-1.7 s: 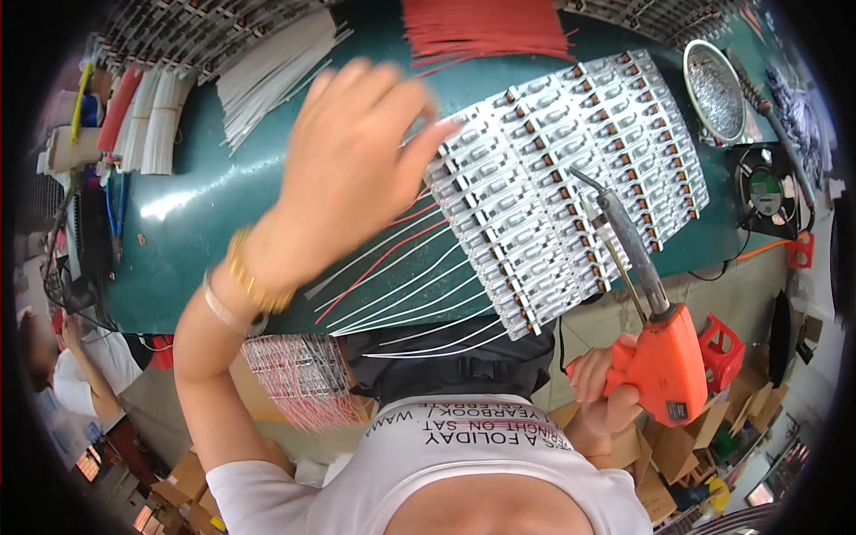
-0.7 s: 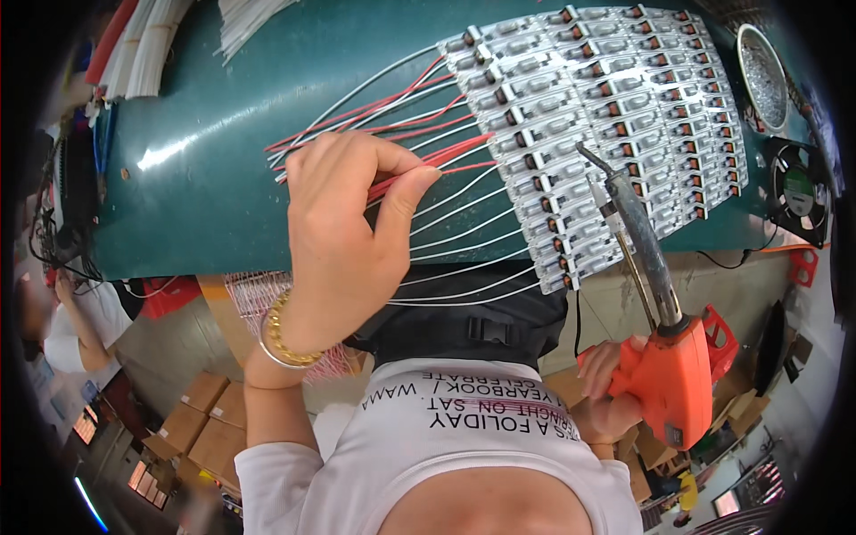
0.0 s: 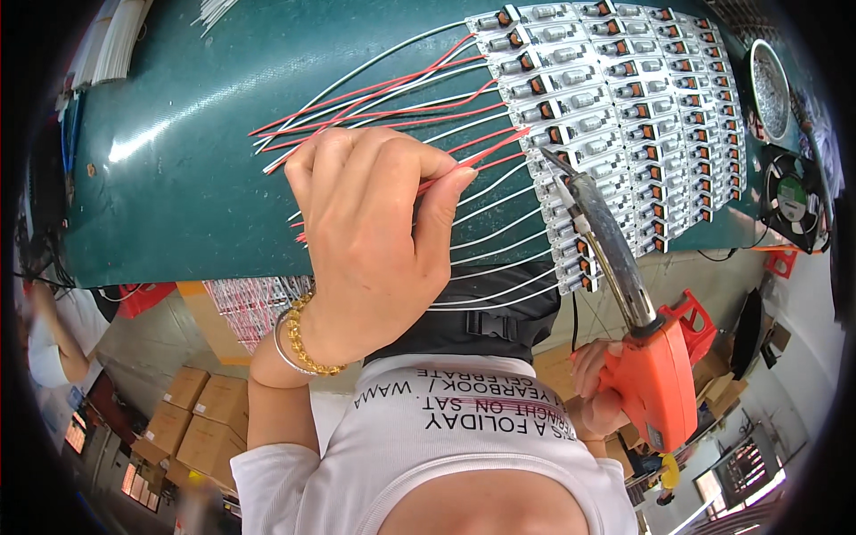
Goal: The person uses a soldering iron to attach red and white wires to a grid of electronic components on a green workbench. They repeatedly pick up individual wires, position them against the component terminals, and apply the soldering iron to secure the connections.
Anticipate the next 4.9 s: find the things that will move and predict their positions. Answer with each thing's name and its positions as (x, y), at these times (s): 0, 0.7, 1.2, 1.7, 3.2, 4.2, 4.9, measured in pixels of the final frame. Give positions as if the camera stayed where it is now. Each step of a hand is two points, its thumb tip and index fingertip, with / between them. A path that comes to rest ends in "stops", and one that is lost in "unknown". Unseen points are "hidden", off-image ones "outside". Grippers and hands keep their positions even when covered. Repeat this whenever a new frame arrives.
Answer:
orange soldering gun: (649, 334) (657, 335) (806, 183) (662, 352) (629, 354) (622, 356) (630, 370)
small bunch of red wires: (452, 169) (446, 168) (389, 170) (456, 201) (482, 217) (488, 241) (493, 260)
left hand: (452, 174)/(436, 180) (443, 173)/(430, 180) (388, 173)/(389, 169) (456, 200)/(449, 207) (468, 216)/(469, 217) (474, 239)/(474, 249) (475, 259)/(475, 265)
right hand: (569, 382)/(569, 360) (582, 399)/(597, 340) (780, 221)/(771, 212) (601, 395)/(604, 368) (570, 407)/(586, 368) (567, 400)/(578, 382) (572, 413)/(586, 372)

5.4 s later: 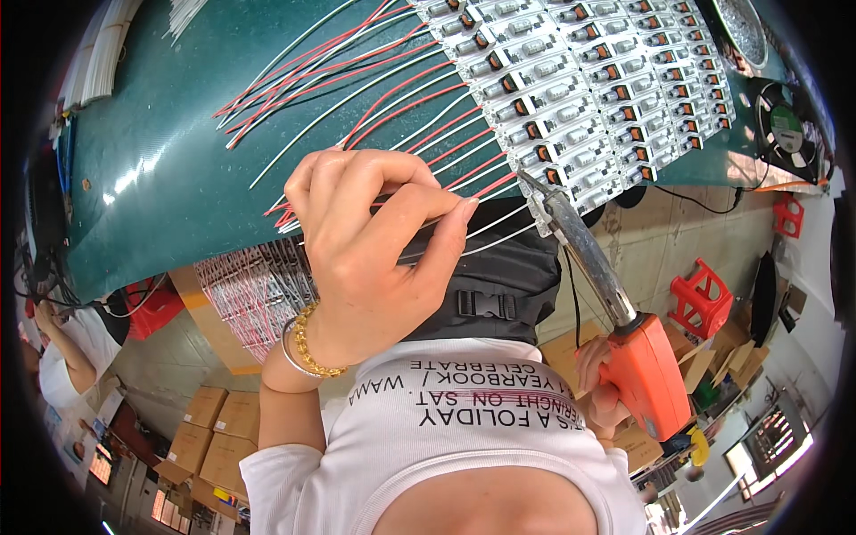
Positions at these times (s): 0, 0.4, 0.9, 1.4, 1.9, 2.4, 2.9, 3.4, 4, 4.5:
orange soldering gun: (633, 332) (644, 334) (631, 339) (653, 350) (707, 286) (703, 269) (672, 343) (629, 333) (641, 353) (638, 359)
small bunch of red wires: (459, 205) (461, 205) (475, 222) (478, 224) hidden hidden hidden hidden hidden hidden
small bunch of red wires: hidden hidden hidden hidden hidden hidden (468, 230) (482, 236) (498, 246) (496, 248)
left hand: (445, 207)/(443, 209) (445, 205)/(446, 205) (460, 229)/(463, 227) (462, 227)/(463, 223) outside outside (461, 227)/(457, 229) (478, 237)/(473, 242) (490, 247)/(484, 247) (490, 247)/(483, 250)
right hand: (581, 380)/(584, 358) (585, 396)/(601, 356) (582, 396)/(594, 376) (591, 401)/(609, 346) (670, 359)/(667, 274) (673, 338)/(666, 264) (628, 391)/(626, 334) (587, 377)/(586, 366) (585, 390)/(598, 365) (585, 388)/(594, 367)

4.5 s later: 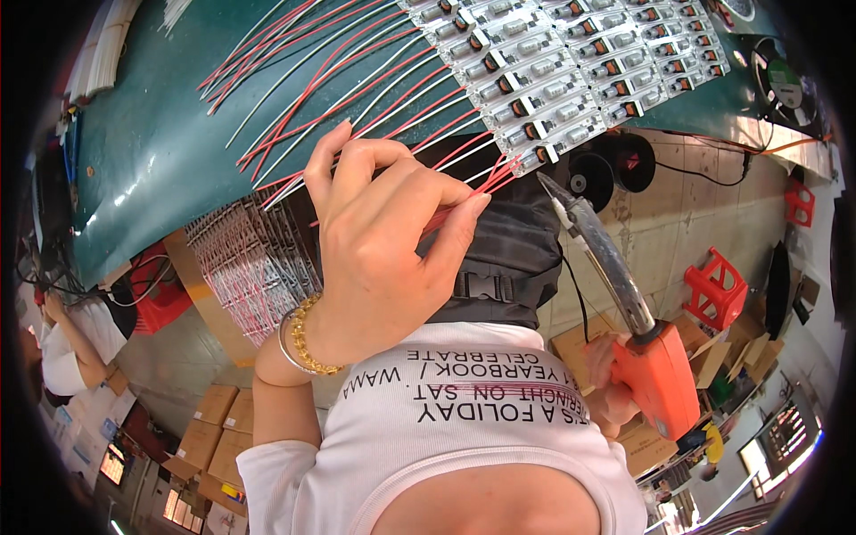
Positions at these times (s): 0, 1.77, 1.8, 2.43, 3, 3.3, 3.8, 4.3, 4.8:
orange soldering gun: (649, 340) (654, 63) (652, 68) (678, 108) (660, 90) (656, 107) (680, 98) (666, 144) (667, 151)
small bunch of red wires: (468, 199) outside outside outside outside outside outside outside outside
left hand: (463, 201)/(452, 201) outside outside outside outside outside outside outside outside
right hand: (591, 371)/(602, 350) (689, 153)/(636, 128) (670, 158)/(634, 136) (679, 198)/(642, 157) (685, 188)/(641, 143) (639, 202)/(639, 161) (687, 194)/(646, 133) (644, 238)/(645, 179) (623, 225)/(632, 195)

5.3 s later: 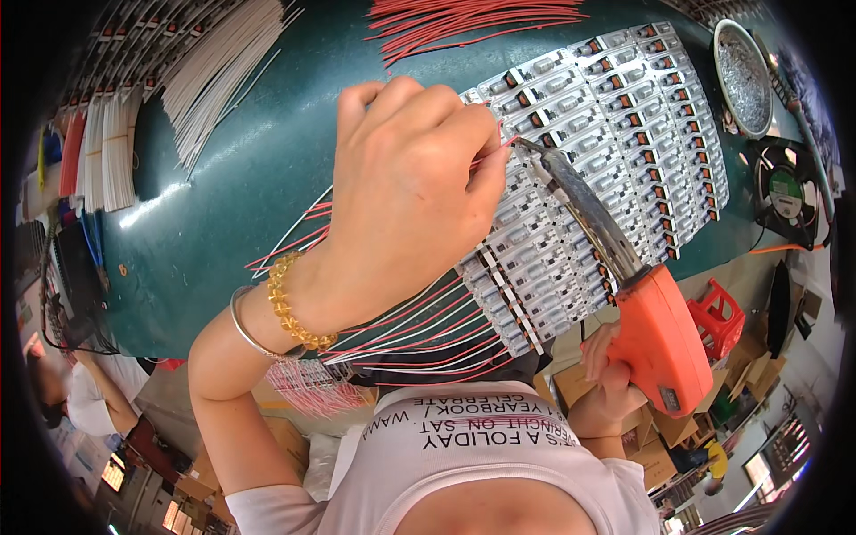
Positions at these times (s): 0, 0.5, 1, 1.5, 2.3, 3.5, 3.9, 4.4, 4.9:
orange soldering gun: (639, 282) (656, 284) (660, 300) (643, 308) (670, 300) (651, 322) (670, 326) (637, 323) (634, 325)
small bunch of red wires: (477, 160) (487, 156) (495, 169) (493, 168) hidden hidden hidden hidden hidden
small bunch of red wires: hidden hidden hidden hidden hidden hidden (509, 188) (513, 211) (516, 210)
left hand: (490, 147)/(476, 159) (493, 152)/(479, 158) (488, 162)/(486, 168) (489, 165)/(486, 170) outside unknown
right hand: (603, 377)/(612, 314) (636, 377)/(628, 295) (628, 394)/(624, 304) (599, 364)/(596, 341) (642, 369)/(643, 305) (601, 373)/(595, 348) (641, 406)/(634, 328) (603, 374)/(597, 375) (595, 364)/(599, 353)

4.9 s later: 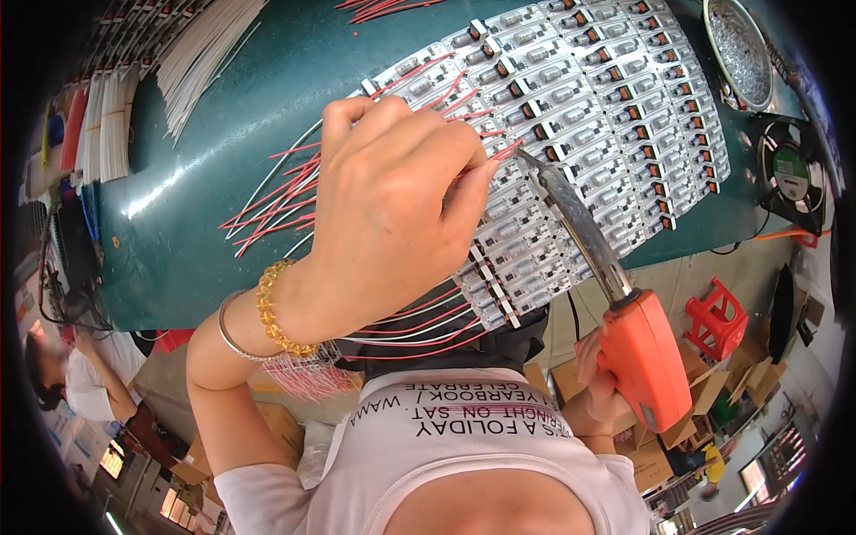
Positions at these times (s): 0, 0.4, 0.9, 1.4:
orange soldering gun: (629, 308) (648, 319) (648, 327) (635, 333)
small bunch of red wires: (481, 166) (479, 166) (492, 188) (489, 189)
left hand: (474, 166)/(466, 176) (468, 166)/(460, 176) (480, 186)/(473, 201) (478, 185)/(467, 199)
right hand: (585, 349)/(590, 338) (594, 389)/(603, 339) (609, 409)/(611, 326) (582, 398)/(588, 366)

